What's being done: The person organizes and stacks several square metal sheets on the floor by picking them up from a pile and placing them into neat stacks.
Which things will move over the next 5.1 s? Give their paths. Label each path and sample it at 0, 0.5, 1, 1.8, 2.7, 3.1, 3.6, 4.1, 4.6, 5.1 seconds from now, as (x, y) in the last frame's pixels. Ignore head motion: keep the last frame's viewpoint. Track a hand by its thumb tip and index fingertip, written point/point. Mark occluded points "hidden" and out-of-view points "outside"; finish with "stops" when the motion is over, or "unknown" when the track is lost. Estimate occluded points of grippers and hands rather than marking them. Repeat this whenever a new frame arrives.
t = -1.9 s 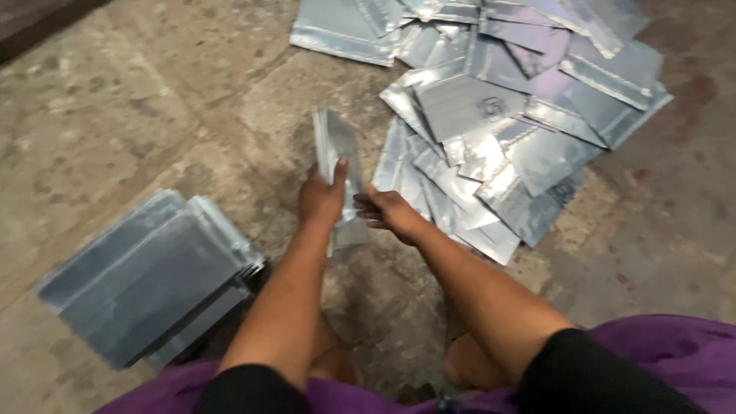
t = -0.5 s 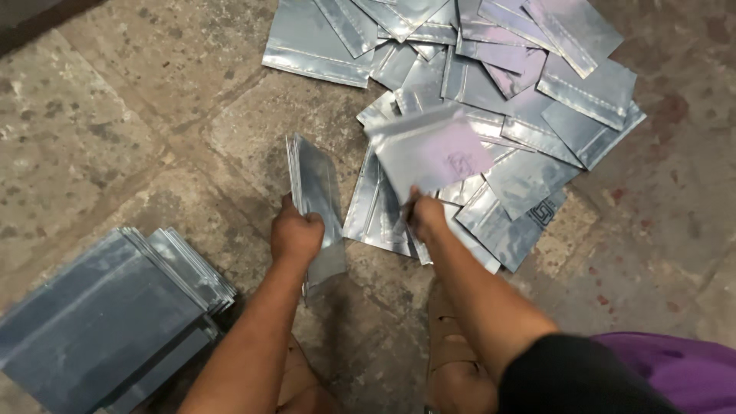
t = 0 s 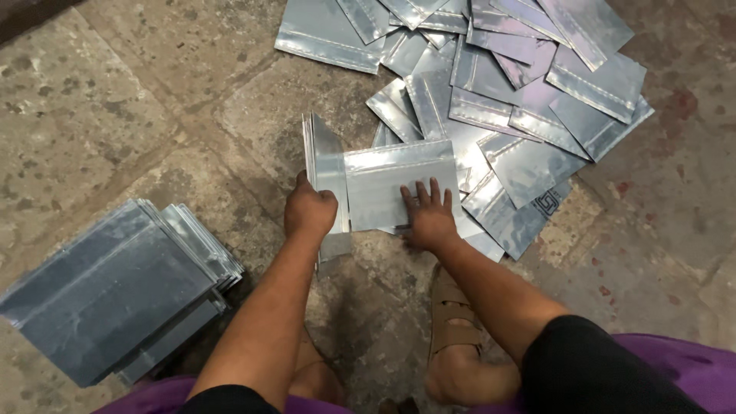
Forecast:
metal sheet with square logo: (401, 185) (403, 184) (384, 164) (406, 150) (335, 187) hidden hidden hidden hidden hidden
plain metal sheet: (529, 168) (529, 168) (529, 168) (529, 168) (529, 168) (529, 168) (534, 166) (512, 172) (388, 161) hidden
left hand: (324, 193)/(308, 173) (324, 193)/(308, 174) (327, 176)/(311, 175) (329, 187)/(312, 176) (333, 168)/(312, 174) (316, 195)/(305, 178) (313, 194)/(300, 180) (314, 193)/(299, 176) (319, 167)/(307, 171) (322, 192)/(310, 175)
right hand: (397, 234)/(403, 187) (441, 189)/(458, 184) (454, 181)/(411, 163) (426, 160)/(428, 158) (337, 168)/(336, 160) (518, 181)/(514, 185) (541, 170)/(530, 179) (484, 183)/(485, 176) (389, 195)/(392, 181) (435, 170)/(433, 163)

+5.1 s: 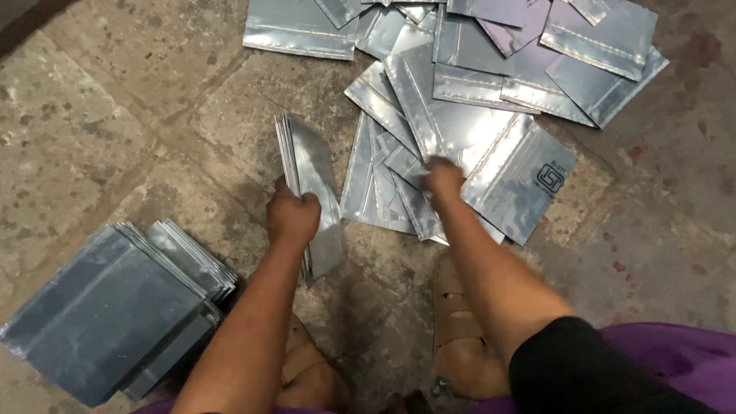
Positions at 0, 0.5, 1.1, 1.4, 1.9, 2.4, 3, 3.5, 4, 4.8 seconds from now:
plain metal sheet: (451, 117) (444, 105) (382, 197) (377, 201) (374, 152) (338, 195) hidden hidden hidden hidden
metal sheet with square logo: (520, 179) (520, 179) (520, 179) (520, 179) (520, 179) (520, 179) (536, 171) (523, 164) (373, 186) hidden
plain metal sheet: hidden hidden (465, 154) (465, 154) (465, 154) (465, 154) (465, 154) (465, 154) (465, 154) (491, 146)
left hand: (306, 194)/(292, 177) (310, 197)/(293, 176) (313, 194)/(296, 172) (317, 190)/(297, 177) (312, 170)/(304, 176) (331, 173)/(306, 174) (308, 196)/(289, 177) (313, 193)/(294, 174) (318, 168)/(298, 172) (316, 194)/(296, 174)
right hand: (425, 156)/(423, 148) (413, 138)/(424, 98) (418, 182)/(441, 158) (403, 194)/(413, 184) (428, 136)/(412, 142) (365, 191)/(327, 162) (520, 161)/(544, 159) (545, 162)/(536, 165) (383, 170)/(388, 175) (544, 162)/(536, 168)

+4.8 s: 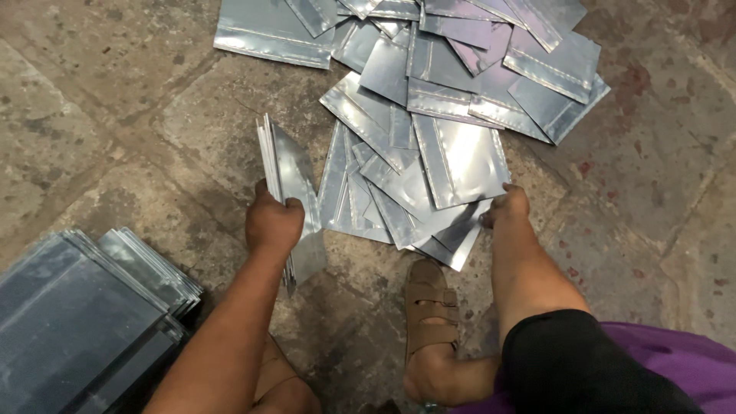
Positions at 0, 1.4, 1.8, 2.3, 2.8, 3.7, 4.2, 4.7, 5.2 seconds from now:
plain metal sheet: (461, 159) (285, 214) hidden hidden hidden hidden hidden hidden hidden
metal sheet with JSW logo: (446, 101) (446, 101) (446, 101) (446, 101) (447, 105) (398, 141) (371, 154) (387, 184) (301, 198)
left hand: (289, 201)/(268, 181) (295, 181)/(272, 179) (282, 200)/(263, 185) (287, 202)/(267, 184) (286, 205)/(262, 185) (283, 204)/(265, 186) (285, 204)/(263, 186) (289, 204)/(267, 186) (294, 183)/(271, 180)
right hand: (507, 175)/(500, 180) (296, 242)/(304, 211) (476, 181)/(477, 186) (472, 144)/(469, 144) (432, 94)/(424, 107) (354, 174)/(347, 184) (387, 148)/(404, 116) (401, 160)/(401, 161) (327, 201)/(327, 192)

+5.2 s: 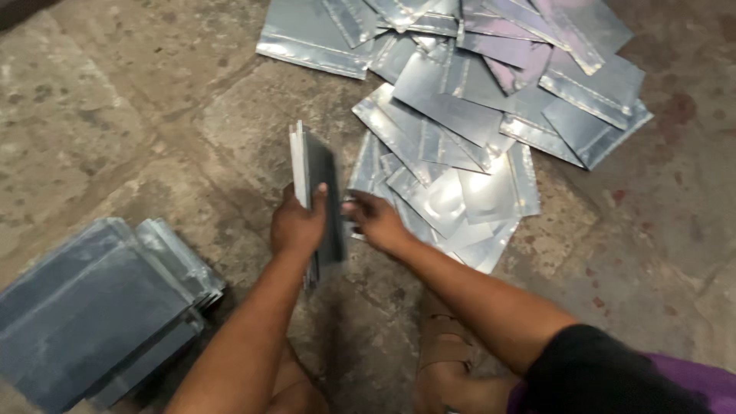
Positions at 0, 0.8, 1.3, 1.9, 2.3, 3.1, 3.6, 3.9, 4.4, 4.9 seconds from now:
bundle of metal sheets: (313, 207) (319, 214) (320, 213) (321, 201) (324, 201) (324, 204) (296, 210) (294, 209) (298, 218) (293, 220)
plain metal sheet: (451, 97) (448, 78) (453, 88) (431, 135) (383, 171) (281, 197) hidden hidden hidden hidden
left hand: (322, 188)/(299, 184) (319, 210)/(297, 186) (320, 214)/(299, 191) (324, 202)/(300, 187) (324, 201)/(299, 184) (342, 199)/(300, 185) (299, 209)/(278, 193) (292, 215)/(270, 197) (310, 222)/(273, 202) (258, 286)/(301, 301)
right hand: (352, 209)/(352, 199) (439, 95)/(434, 99) (455, 108)/(467, 96) (471, 128)/(479, 127) (425, 154)/(426, 152) (332, 190)/(325, 202) (306, 186)/(309, 193) (288, 101)/(274, 109) (278, 118)/(269, 155) (276, 116)/(268, 153)

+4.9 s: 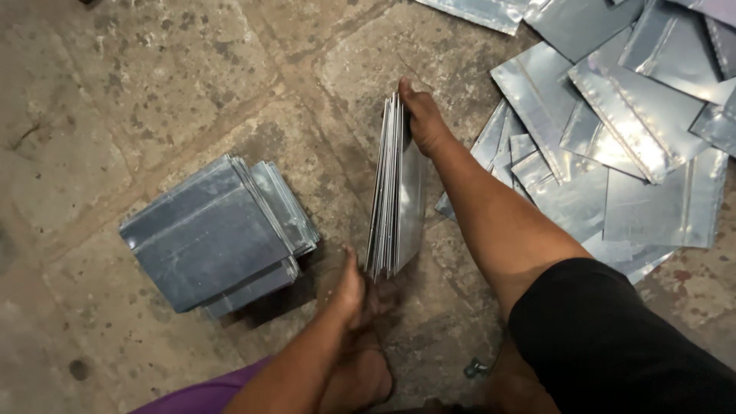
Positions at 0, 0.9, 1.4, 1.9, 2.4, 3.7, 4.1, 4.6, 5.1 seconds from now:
bundle of metal sheets: (394, 187) (407, 181) (403, 181) (400, 182) (402, 178) (371, 277) (299, 329) (198, 271) (183, 245)
left hand: (348, 245)/(383, 267) (381, 214)/(414, 232) (373, 179)/(374, 196) (406, 273)/(354, 236) (425, 243)/(390, 234) (285, 234)/(299, 228) (233, 270)/(237, 270) (159, 242)/(177, 258) (154, 230)/(173, 244)
right hand: (404, 72)/(384, 112) (425, 67)/(393, 107) (425, 69)/(406, 115) (429, 65)/(403, 111) (427, 59)/(402, 108) (429, 182)/(437, 181) (374, 227)/(394, 228) (277, 192)/(287, 181) (260, 175)/(270, 174)

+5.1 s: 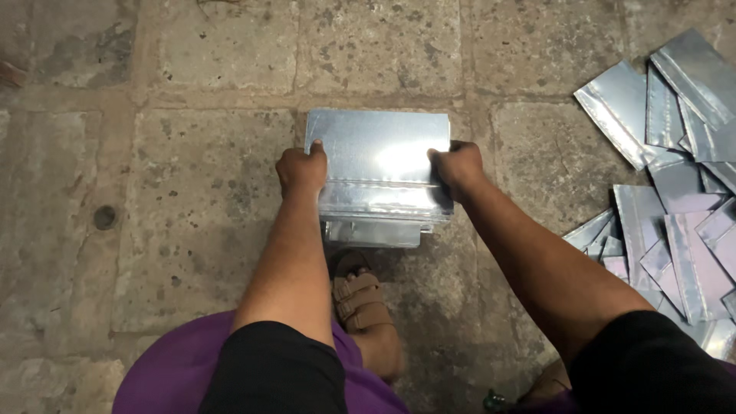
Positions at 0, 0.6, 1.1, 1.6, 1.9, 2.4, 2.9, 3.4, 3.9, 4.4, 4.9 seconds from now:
bundle of metal sheets: (379, 163) (379, 165) (378, 168) (383, 173) (392, 201) stops
left hand: (319, 139)/(311, 160) (358, 168)/(314, 128) (360, 171)/(313, 134) (349, 128)/(290, 110) (363, 117)/(300, 96) (467, 133)/(387, 88) (588, 198)/(540, 140) outside/(716, 220) outside outside (648, 269)/(643, 216)
right hand: (430, 152)/(434, 156) (414, 172)/(448, 138) (391, 223)/(381, 179) (426, 220)/(438, 154) (585, 208)/(617, 142) outside outside outside outside outside outside/(610, 408)

